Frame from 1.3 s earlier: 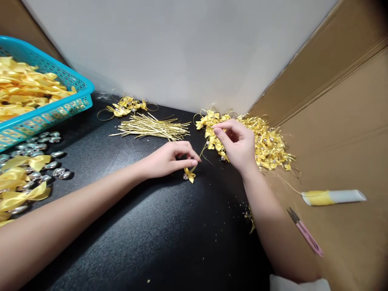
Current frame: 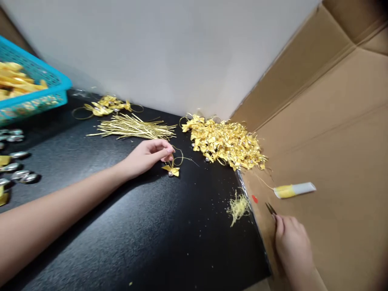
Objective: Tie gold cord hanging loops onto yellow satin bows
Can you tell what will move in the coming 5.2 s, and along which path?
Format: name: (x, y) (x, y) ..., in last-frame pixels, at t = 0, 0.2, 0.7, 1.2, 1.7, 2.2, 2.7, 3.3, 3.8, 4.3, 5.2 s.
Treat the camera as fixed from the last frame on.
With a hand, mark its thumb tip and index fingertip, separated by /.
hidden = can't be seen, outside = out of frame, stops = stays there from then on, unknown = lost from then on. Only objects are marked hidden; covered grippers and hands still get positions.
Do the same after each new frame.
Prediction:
yellow satin bow with bell and gold loop: (172, 171) (171, 170) (169, 170) (168, 169) (169, 169) (171, 169) (172, 175) (181, 171) (183, 175) (185, 175) (181, 183)
pink thread snips: (274, 215) (272, 205) (178, 169) (177, 167) (203, 171) (268, 209) (270, 212) stops
gold cord with needle: (182, 157) (181, 157) (177, 156) (176, 156) (177, 156) (173, 155) (173, 151) (175, 150) (177, 146) stops
left hand: (176, 151)/(172, 156) (176, 152)/(172, 156) (175, 152)/(173, 156) (176, 153)/(173, 157) (171, 143)/(169, 149) (170, 159)/(160, 167) (182, 170)/(166, 174) (176, 157)/(161, 164) (183, 175)/(170, 188) (180, 180)/(171, 189) (176, 189)/(162, 197)
right hand: (277, 216)/(274, 220) (274, 202)/(267, 205) (181, 172)/(185, 172) (177, 169)/(182, 170) (207, 174)/(205, 173) (266, 209)/(268, 206) (178, 177)/(178, 174) (188, 174)/(184, 176) (186, 179)/(190, 177) (189, 179)/(186, 181) (188, 185)/(188, 197)

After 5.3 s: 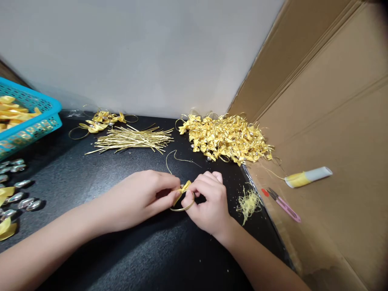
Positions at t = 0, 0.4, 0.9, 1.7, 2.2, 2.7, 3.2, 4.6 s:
yellow satin bow with bell and gold loop: (184, 188) (185, 185) (184, 186) (186, 183) (187, 180) (187, 181) (181, 182) (183, 176)
left hand: (180, 194)/(166, 206) (181, 190)/(168, 201) (179, 190)/(168, 198) (178, 186)/(169, 193) (177, 185)/(171, 189) (177, 182)/(177, 191) (177, 175)/(172, 192) (174, 179)/(170, 180)
right hand: (189, 190)/(192, 202) (188, 187)/(191, 196) (187, 187)/(192, 199) (189, 188)/(193, 189) (185, 184)/(191, 188) (185, 185)/(190, 186) (189, 182)/(186, 183) (192, 177)/(187, 177)

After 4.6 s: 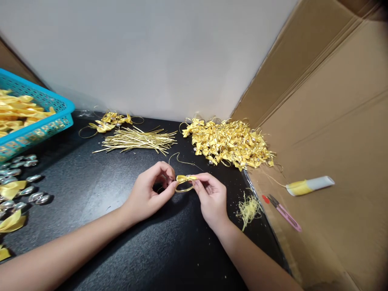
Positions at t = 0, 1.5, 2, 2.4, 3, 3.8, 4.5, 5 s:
yellow satin bow with bell and gold loop: (185, 179) (223, 198) (240, 204) (242, 206) (243, 205) (249, 203) (246, 204) (245, 204)
pink thread snips: (284, 213) (283, 208) (271, 211) (268, 212) (265, 214) (267, 209) (264, 211) (261, 211)
left hand: (177, 181)/(173, 182) (226, 205)/(226, 189) (241, 210)/(242, 193) (247, 211)/(244, 196) (249, 211)/(245, 198) (244, 211)/(260, 217) (238, 210)/(252, 220) (237, 209)/(250, 219)
right hand: (194, 180)/(189, 180) (273, 213)/(267, 207) (260, 219)/(257, 213) (260, 219)/(256, 214) (259, 219)/(256, 216) (266, 216)/(261, 211) (262, 217)/(258, 211) (261, 217)/(257, 213)

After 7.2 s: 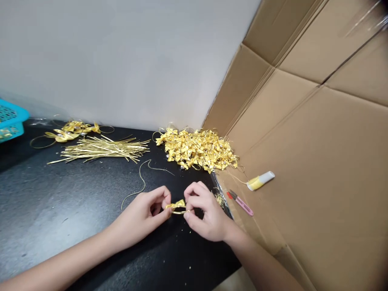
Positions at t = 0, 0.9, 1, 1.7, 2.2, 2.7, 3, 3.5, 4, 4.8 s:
gold cord with needle: (140, 167) (140, 167) (142, 168) (145, 174) (147, 184) (157, 183) (155, 185) stops
left hand: (175, 208)/(166, 214) (140, 203)/(130, 201) (135, 204)/(130, 206) (155, 192)/(150, 199) (156, 199)/(161, 181) (157, 185)/(163, 188) (163, 205)/(160, 214) (155, 197)/(148, 210) (158, 194)/(153, 188) (160, 198)/(159, 206)
right hand: (182, 213)/(191, 220) (235, 141)/(238, 140) (235, 141)/(238, 140) (160, 203)/(160, 194) (157, 206)/(159, 216) (161, 204)/(162, 214) (164, 198)/(163, 205) (154, 204)/(156, 207) (159, 199)/(161, 203) (164, 195)/(164, 199)

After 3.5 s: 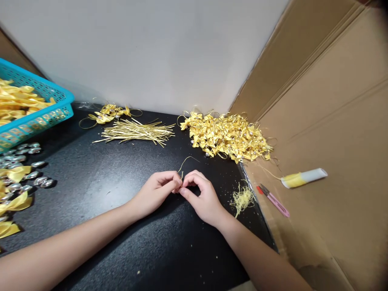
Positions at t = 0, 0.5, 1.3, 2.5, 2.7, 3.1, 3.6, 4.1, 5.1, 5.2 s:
gold cord with needle: (181, 168) (181, 170) (181, 171) (183, 174) stops
left hand: (182, 182)/(176, 194) (184, 180)/(179, 173) (186, 184)/(185, 191) (186, 181)/(184, 188) (186, 180)/(184, 187) (187, 182)/(185, 186) (187, 183)/(184, 188) (188, 188)/(193, 184) (189, 184)/(188, 190) (191, 185)/(189, 191)
right hand: (180, 188)/(183, 191) (186, 184)/(187, 189) (190, 181)/(190, 185) (194, 178)/(194, 174) (184, 187)/(189, 174) (189, 180)/(191, 176) (193, 176)/(193, 175) (193, 177)/(193, 179) (190, 191)/(188, 177) (189, 193)/(184, 178)

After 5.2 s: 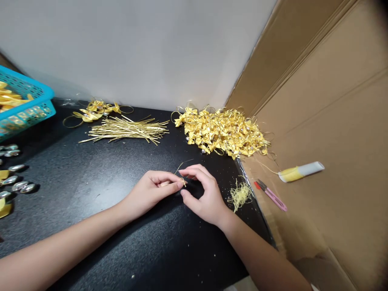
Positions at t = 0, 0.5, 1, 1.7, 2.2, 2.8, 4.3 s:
left hand: (186, 184)/(184, 190) (185, 184)/(184, 190) (187, 188)/(185, 199) (185, 187)/(185, 190) (182, 182)/(172, 190) (181, 182)/(169, 193) (177, 180)/(169, 190)
right hand: (184, 192)/(178, 177) (187, 180)/(180, 180) (183, 185)/(174, 179) (184, 186)/(179, 189) (184, 191)/(179, 183) (170, 194)/(179, 184) (190, 185)/(186, 190)

